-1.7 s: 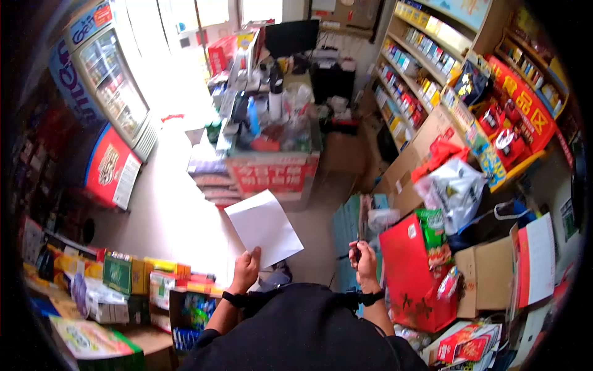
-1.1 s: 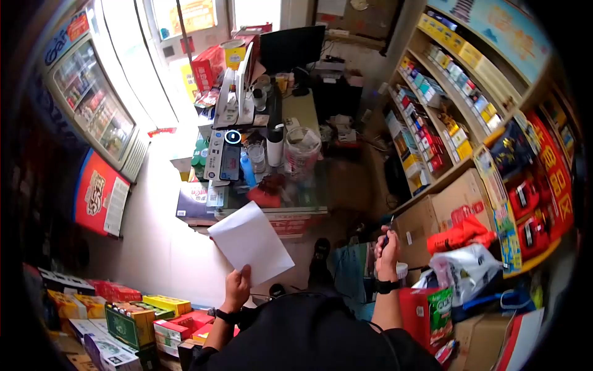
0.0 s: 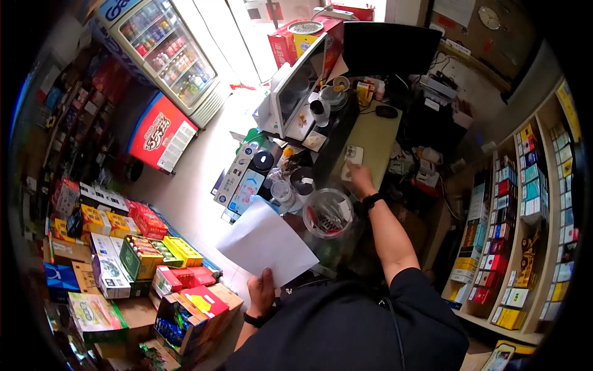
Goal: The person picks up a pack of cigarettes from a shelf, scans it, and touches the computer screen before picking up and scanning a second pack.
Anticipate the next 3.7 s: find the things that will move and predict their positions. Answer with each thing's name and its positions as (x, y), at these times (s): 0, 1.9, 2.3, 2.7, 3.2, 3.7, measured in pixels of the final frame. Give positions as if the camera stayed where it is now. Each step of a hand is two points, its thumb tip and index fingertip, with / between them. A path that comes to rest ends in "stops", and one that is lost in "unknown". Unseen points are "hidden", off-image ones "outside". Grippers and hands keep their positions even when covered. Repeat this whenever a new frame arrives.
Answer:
white sheet of paper: (267, 245) (289, 234) (309, 214) (335, 228) (339, 232) (385, 174)
left hand: (267, 270)/(273, 275) (290, 271)/(289, 262) (303, 243)/(308, 255) (323, 252)/(325, 248) (300, 236)/(298, 228) (300, 262)/(296, 249)
right hand: (347, 163)/(346, 171) (542, 277)/(552, 254) (448, 221)/(450, 202) (362, 243)/(356, 248) (376, 237)/(370, 236) (401, 190)/(396, 190)

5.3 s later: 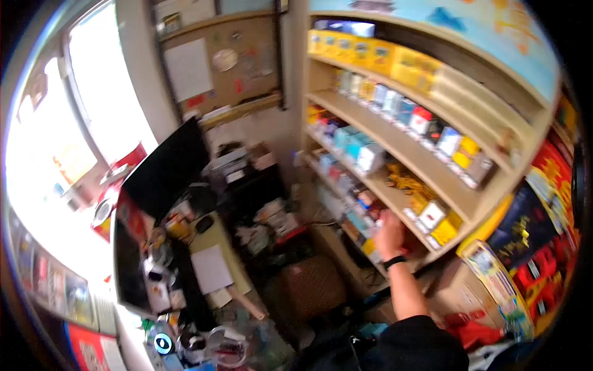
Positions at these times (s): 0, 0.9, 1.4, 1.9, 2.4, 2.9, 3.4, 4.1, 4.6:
red and white cigarette pack: hidden (389, 216) (383, 220) (378, 218) (372, 218) (355, 222) (338, 225) (322, 246) (320, 260)
blue spray bottle: (198, 370) (198, 370) (198, 370) (200, 370) (212, 367) (213, 359) stops
left hand: outside/(252, 367) (255, 369)/outside (205, 364)/(205, 370) (192, 370)/outside (211, 362)/(199, 363) (215, 361)/(195, 358) outside (168, 321)/(148, 305) (166, 315)/(144, 297)
right hand: (376, 227)/(386, 213) (387, 216)/(391, 207) (384, 219)/(388, 211) (379, 218)/(383, 210) (374, 221)/(379, 213) (358, 226)/(363, 218) (341, 228)/(344, 219) (324, 246)/(327, 237) (319, 260)/(322, 252)

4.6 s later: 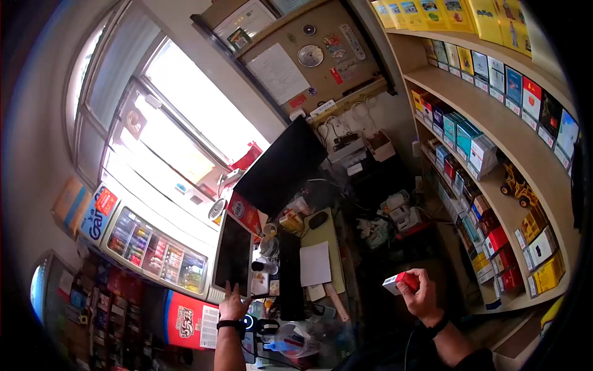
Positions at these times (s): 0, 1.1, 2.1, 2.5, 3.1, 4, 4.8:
red and white cigarette pack: (401, 283) (329, 324) (251, 342) (227, 358) (239, 363) (238, 358) (339, 324)
left hand: (251, 301)/(237, 284) (326, 337)/(313, 316) (254, 348)/(250, 326) (237, 359)/(222, 346) (247, 364)/(222, 360) (244, 359)/(224, 354) (345, 330)/(341, 304)
right hand: (400, 283)/(408, 274) (343, 326)/(342, 310) (337, 322)/(338, 321) (341, 316)/(342, 316) (344, 314)/(344, 315) (347, 311)/(347, 312) (342, 334)/(339, 322)

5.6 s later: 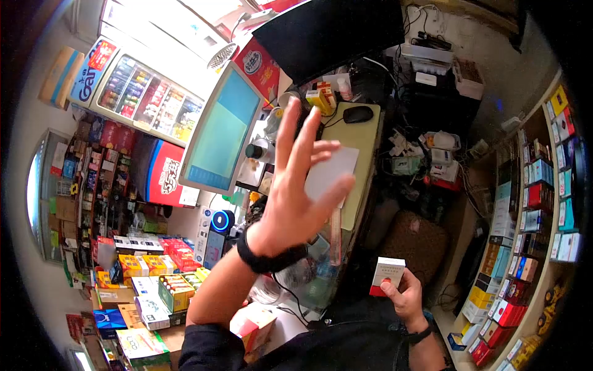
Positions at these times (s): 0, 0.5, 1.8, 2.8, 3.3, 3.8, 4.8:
red and white cigarette pack: (387, 277) (404, 258) (406, 256) (406, 270) (401, 266) stops
left hand: (347, 178)/(316, 110) (279, 121)/(253, 92) (296, 119)/(269, 96) (283, 106)/(268, 85) (280, 113)/(262, 93) (275, 119)/(259, 96) (283, 99)/(269, 78)
right hand: (383, 284)/(387, 275) (403, 261)/(403, 254) (403, 260)/(404, 254) (402, 273)/(405, 267) (398, 269)/(401, 265) stops

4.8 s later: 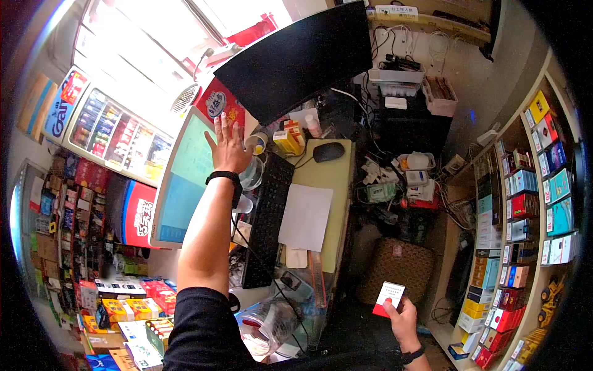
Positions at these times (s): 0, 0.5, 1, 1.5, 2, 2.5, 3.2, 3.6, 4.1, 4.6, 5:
red and white cigarette pack: (388, 300) (387, 301) (381, 305) (388, 311) (382, 318) (369, 312) (369, 298) (371, 301) (372, 306) (366, 305) (364, 306)
left hand: (250, 145)/(234, 123) (252, 146)/(236, 125) (328, 171)/(307, 124) (376, 315)/(372, 256) (360, 288)/(353, 281) (360, 289)/(342, 292) (352, 291)/(339, 290) (355, 288)/(339, 289) (353, 303)/(346, 291) (347, 309)/(354, 286) (346, 301)/(359, 284)
right hand: (385, 303)/(388, 298) (385, 305)/(388, 300) (378, 309)/(381, 303) (386, 315)/(388, 308) (379, 322)/(382, 317) (365, 314)/(369, 308) (362, 303)/(367, 301) (369, 304)/(374, 300) (370, 311)/(375, 304) (364, 310)/(370, 302) (364, 311)/(369, 303)

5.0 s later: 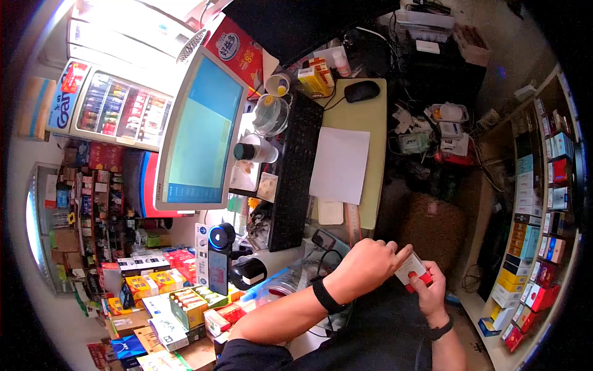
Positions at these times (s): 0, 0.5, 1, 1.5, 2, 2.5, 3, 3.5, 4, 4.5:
red and white cigarette pack: (412, 271) (412, 273) (412, 274) (412, 273) (410, 272) (410, 271) (410, 272) (410, 271) (413, 271) (431, 282)
left hand: (393, 264)/(408, 244) (393, 268)/(407, 248) (392, 266)/(411, 247) (392, 265)/(408, 247) (391, 263)/(409, 245) (389, 263)/(408, 244) (390, 261)/(408, 243) (390, 262)/(408, 243) (396, 274)/(418, 249) (406, 291)/(428, 260)
right hand: (411, 277)/(416, 267) (411, 276)/(414, 268) (411, 275)/(413, 267) (411, 274)/(414, 266) (410, 273)/(412, 265) (408, 272)/(412, 264) (408, 274)/(411, 265) (408, 273)/(411, 264) (409, 274)/(414, 264) (431, 291)/(442, 269)

